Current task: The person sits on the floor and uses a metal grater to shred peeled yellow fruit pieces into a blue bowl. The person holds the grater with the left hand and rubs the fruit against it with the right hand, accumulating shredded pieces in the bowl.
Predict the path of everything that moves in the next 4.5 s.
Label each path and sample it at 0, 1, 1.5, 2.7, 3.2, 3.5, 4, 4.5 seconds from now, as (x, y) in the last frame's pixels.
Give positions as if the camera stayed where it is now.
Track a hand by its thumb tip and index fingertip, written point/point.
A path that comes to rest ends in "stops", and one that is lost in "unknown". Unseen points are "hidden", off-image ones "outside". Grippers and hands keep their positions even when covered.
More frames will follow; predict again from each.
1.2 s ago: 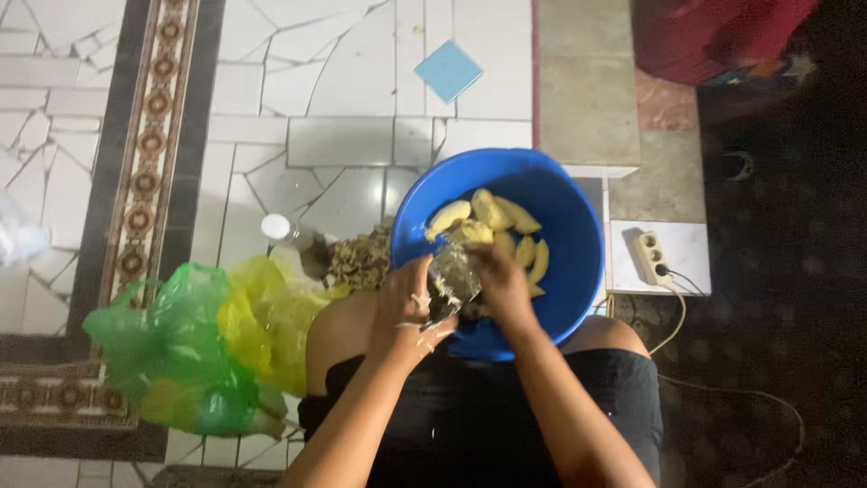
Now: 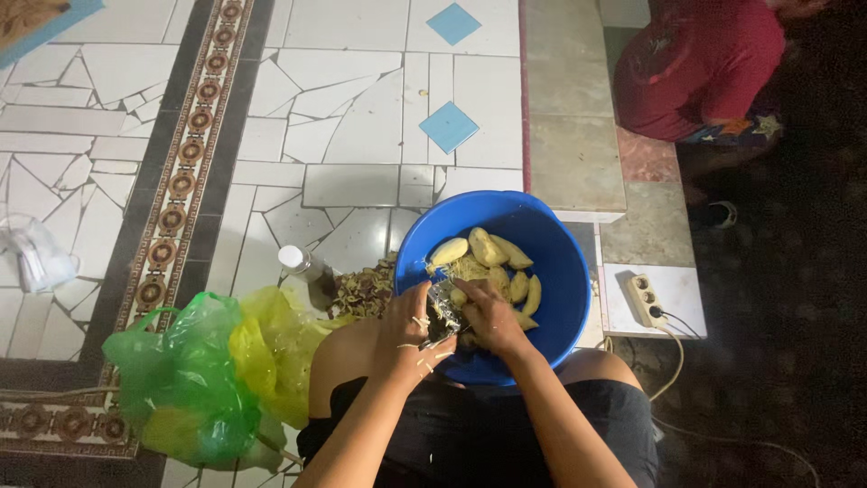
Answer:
peeled yellow fruit piece: (461, 296) (460, 283) (472, 295) (443, 296) (448, 288) (448, 297) (432, 291) (461, 290)
left hand: (453, 334)/(428, 281) (452, 340)/(432, 281) (454, 329)/(427, 278) (453, 329)/(428, 281) (450, 337)/(423, 275) (430, 316)/(428, 272) (440, 320)/(437, 307) (446, 333)/(422, 283)
right hand: (468, 308)/(459, 281) (466, 287)/(452, 266) (481, 296)/(473, 276) (461, 313)/(452, 288) (465, 306)/(457, 283) (462, 303)/(454, 276) (449, 303)/(443, 282) (467, 301)/(461, 278)

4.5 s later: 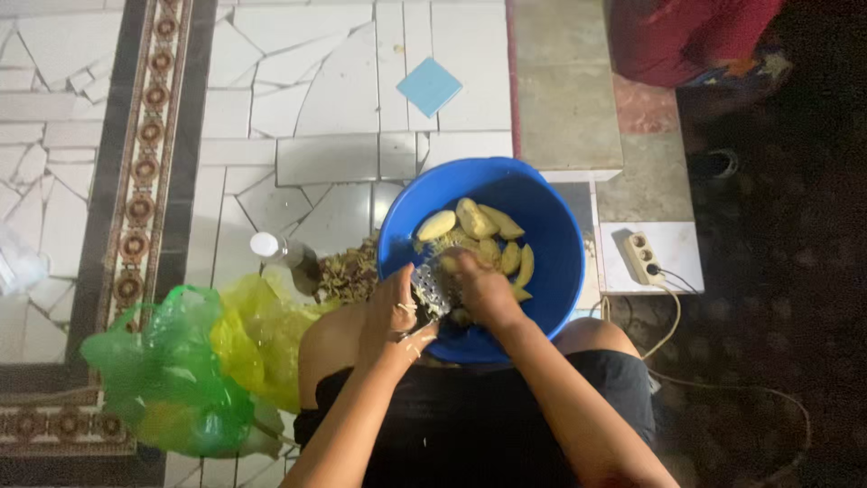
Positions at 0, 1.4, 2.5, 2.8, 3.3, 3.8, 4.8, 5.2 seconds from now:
metal grater: (433, 289) (443, 285) (440, 278) (441, 271) (442, 270) (443, 274) (448, 267) (449, 261)
peeled yellow fruit piece: (451, 264) (474, 264) (462, 253) (488, 250) (501, 241) (458, 245) (466, 250) (472, 245)
left hand: (436, 310)/(408, 260) (439, 309)/(416, 261) (438, 302)/(415, 255) (441, 304)/(414, 248) (442, 295)/(411, 240) (446, 303)/(421, 242) (457, 294)/(428, 238) (456, 293)/(424, 236)
right hand: (457, 275)/(450, 252) (486, 270)/(473, 251) (472, 269)/(469, 239) (502, 253)/(492, 232) (493, 247)/(500, 231) (460, 256)/(459, 236) (463, 251)/(456, 243) (470, 249)/(465, 235)

